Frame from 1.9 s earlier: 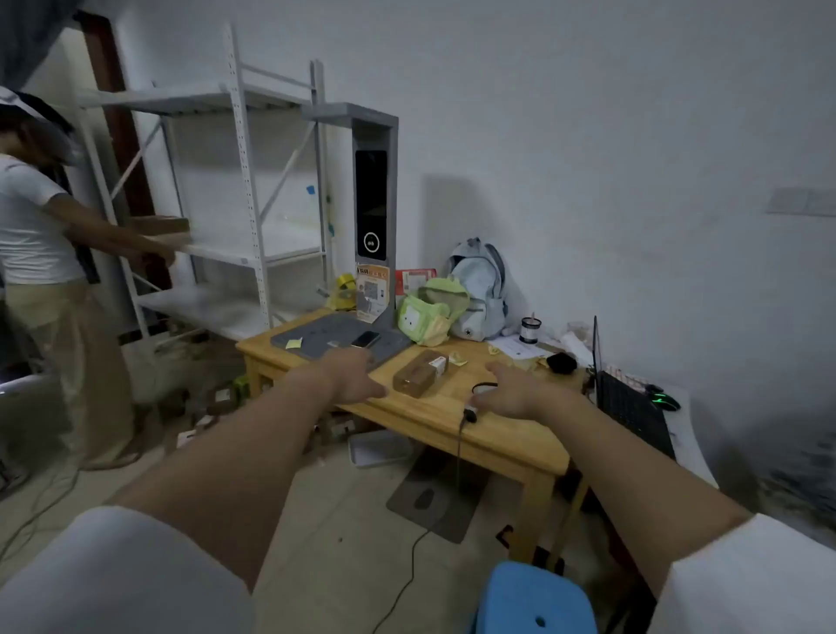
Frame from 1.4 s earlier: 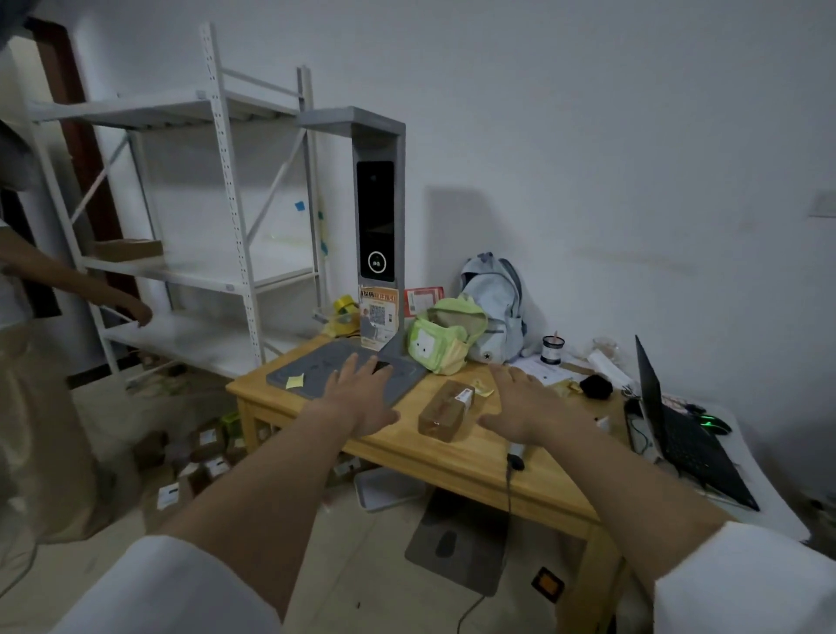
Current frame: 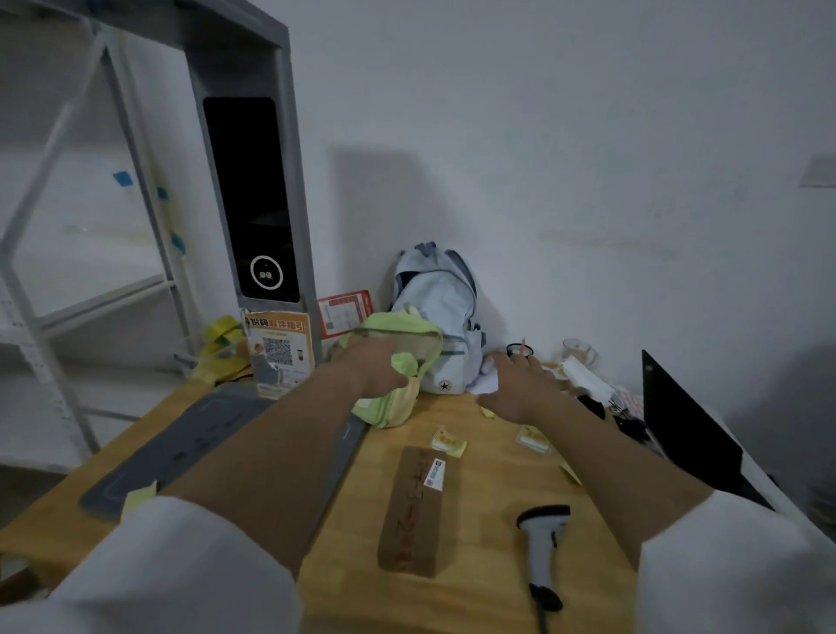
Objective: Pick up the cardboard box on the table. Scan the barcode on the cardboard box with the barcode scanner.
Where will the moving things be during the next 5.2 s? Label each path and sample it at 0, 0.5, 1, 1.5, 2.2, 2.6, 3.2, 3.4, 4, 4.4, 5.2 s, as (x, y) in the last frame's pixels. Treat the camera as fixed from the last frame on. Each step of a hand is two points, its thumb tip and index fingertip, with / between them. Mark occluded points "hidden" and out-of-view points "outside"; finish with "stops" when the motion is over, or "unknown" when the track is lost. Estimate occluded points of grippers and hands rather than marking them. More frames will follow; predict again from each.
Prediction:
long brown cardboard box: (413, 510) (413, 510) (413, 510) (419, 502) (422, 500) (415, 495) (419, 492) (423, 491) (422, 494) stops
handheld barcode scanner: (542, 549) (542, 549) (542, 549) (542, 549) (542, 549) (545, 529) (546, 549) (518, 509) (434, 418) (421, 419) (410, 409)
left hand: (410, 377)/(395, 348) (418, 396)/(416, 373) (425, 451)/(426, 449) (431, 490)/(423, 460) (436, 495)/(409, 470) (408, 495)/(410, 466) (429, 494)/(417, 480) (435, 486)/(425, 480) (423, 500)/(417, 491) (417, 504)/(411, 493) (415, 505)/(407, 506)
right hand: (476, 398)/(492, 357) (468, 388)/(484, 371) (451, 436)/(472, 423) (434, 486)/(457, 493) (431, 461)/(435, 466) (530, 509)/(552, 512) (523, 549)/(562, 558) (503, 511)/(515, 518) (432, 411)/(432, 436) (424, 413)/(428, 443) (422, 420)/(427, 448)

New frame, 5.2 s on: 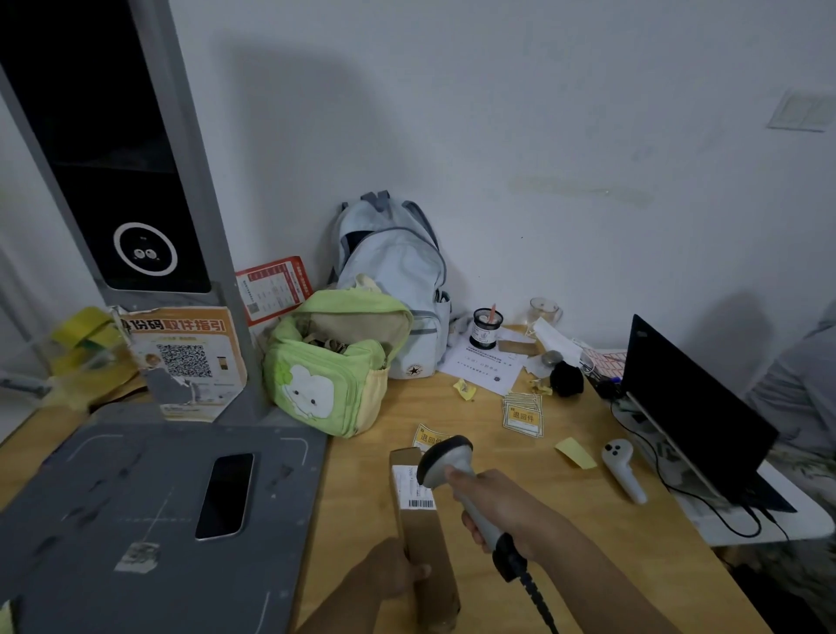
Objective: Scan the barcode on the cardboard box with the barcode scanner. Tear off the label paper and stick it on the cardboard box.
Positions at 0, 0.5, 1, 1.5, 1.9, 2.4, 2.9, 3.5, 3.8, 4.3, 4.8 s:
long brown cardboard box: (425, 537) (425, 537) (425, 538) (425, 536) (424, 533) (425, 530) (428, 528) (411, 528) (401, 536) (409, 532) (404, 522)
handheld barcode scanner: (468, 498) (476, 493) (498, 507) (531, 514) (539, 563) (533, 576) (521, 549) stops
left hand: (431, 561)/(414, 555) (433, 559)/(412, 559) (428, 555)/(418, 546) (418, 535)/(408, 511) (401, 527)/(398, 535) (399, 521)/(406, 545) (433, 529)/(415, 535) (432, 545)/(403, 528) (405, 551)/(385, 545) (414, 557)/(392, 538) (409, 548)/(387, 533)
right hand: (445, 468)/(452, 501) (459, 461)/(463, 489) (472, 485)/(487, 496) (498, 511)/(528, 506) (522, 550)/(543, 545) (511, 564)/(541, 563) (471, 501)/(474, 492) (418, 513)/(412, 517) (440, 539)/(441, 548) (448, 484)/(453, 493) (441, 449)/(444, 461)

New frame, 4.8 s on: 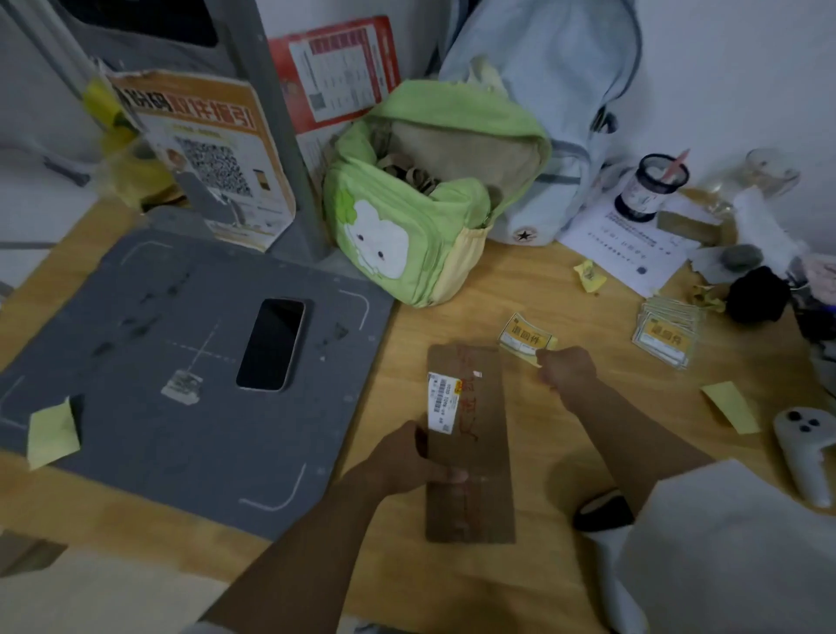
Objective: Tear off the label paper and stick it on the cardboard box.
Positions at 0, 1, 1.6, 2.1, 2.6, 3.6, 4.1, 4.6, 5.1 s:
yellow printed label sticker: (525, 337) (521, 328) (522, 291) (550, 292) (536, 269) (389, 212) (442, 265) (488, 284) (465, 321)
pale yellow label backing paper: (536, 348) (537, 337) (543, 296) (569, 308) (565, 285) (638, 318) (590, 370) stops
left hand: (469, 480)/(445, 437) (462, 371)/(454, 346) (542, 315)/(541, 327) (532, 286)/(538, 303) (503, 262)/(515, 282) (365, 223)/(378, 228) (437, 281)/(442, 283) (505, 323)/(494, 297) (452, 309)/(437, 302)
right hand: (537, 355)/(536, 368) (535, 343)/(535, 354) (551, 319)/(544, 340) (591, 336)/(579, 338) (596, 332)/(589, 328) (684, 351)/(675, 351) (579, 343)/(585, 308) (501, 273)/(508, 322) (493, 336)/(503, 343)

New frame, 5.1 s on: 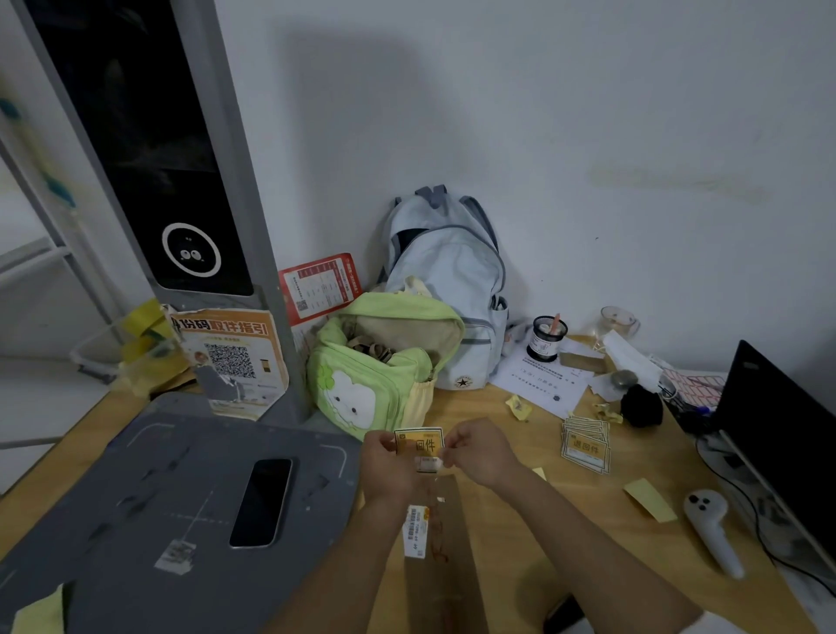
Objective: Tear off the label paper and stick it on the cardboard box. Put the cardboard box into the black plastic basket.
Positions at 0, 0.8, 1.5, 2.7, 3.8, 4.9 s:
long brown cardboard box: (443, 565) (443, 565) (443, 565) (443, 565) (481, 444) outside
yellow printed label sticker: (419, 448) (423, 476) (422, 499) (423, 500) (463, 357) outside
left hand: (410, 442)/(398, 438) (400, 478)/(404, 480) (400, 495)/(401, 504) (405, 506)/(417, 520) (445, 374)/(460, 390) outside
right hand: (440, 456)/(445, 458) (442, 463)/(444, 479) (435, 493)/(447, 501) (438, 506)/(448, 527) (487, 379)/(497, 381) outside

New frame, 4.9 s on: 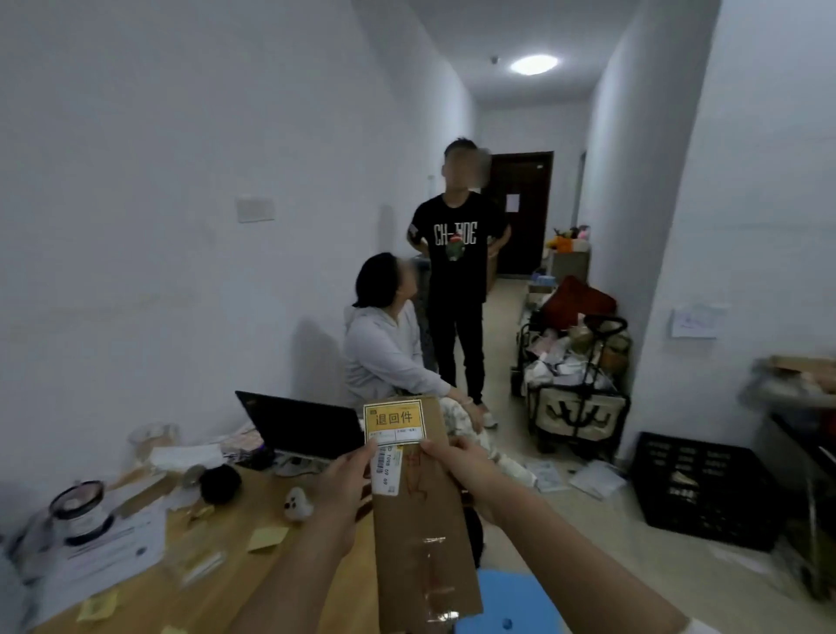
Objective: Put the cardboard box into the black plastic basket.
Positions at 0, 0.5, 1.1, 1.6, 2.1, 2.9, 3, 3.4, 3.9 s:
long brown cardboard box: (421, 515) (708, 552) outside outside outside (826, 325) (820, 323) (774, 315) (736, 309)
yellow printed label sticker: (395, 422) (683, 437) outside outside outside (820, 283) (812, 283) (769, 283) (736, 282)
left hand: (377, 440)/(385, 451) (664, 452)/(661, 460) outside outside outside (807, 288)/(811, 295) (800, 289)/(804, 294) (758, 287)/(764, 289) (726, 284)/(730, 288)
right hand: (418, 437)/(431, 445) (718, 466)/(728, 478) outside outside outside outside (834, 293)/(831, 299) (787, 293)/(785, 296) (741, 294)/(747, 294)

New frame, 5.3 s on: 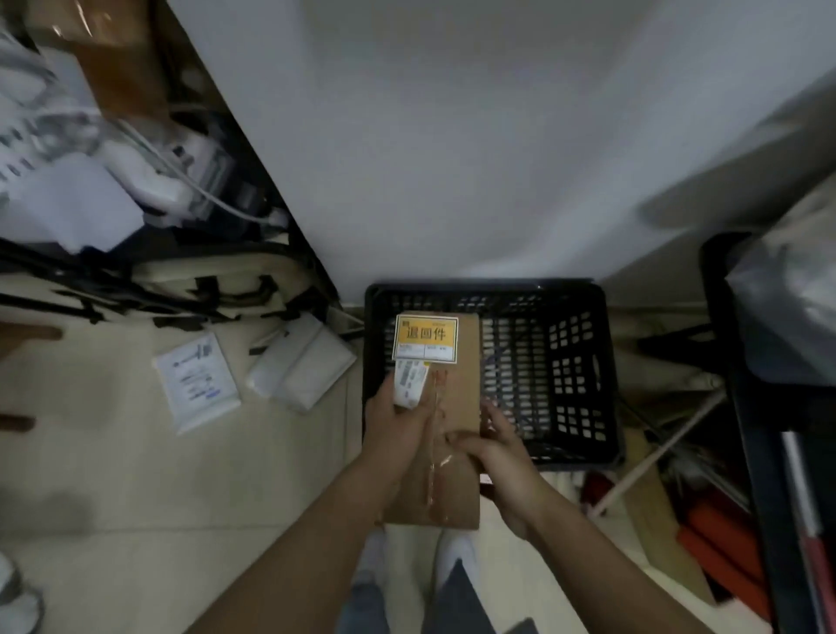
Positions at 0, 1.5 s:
long brown cardboard box: (435, 420) (425, 392)
yellow printed label sticker: (426, 339) (414, 354)
left hand: (435, 398)/(434, 371) (440, 418)/(442, 416)
right hand: (450, 449)/(454, 399) (451, 434)/(445, 428)

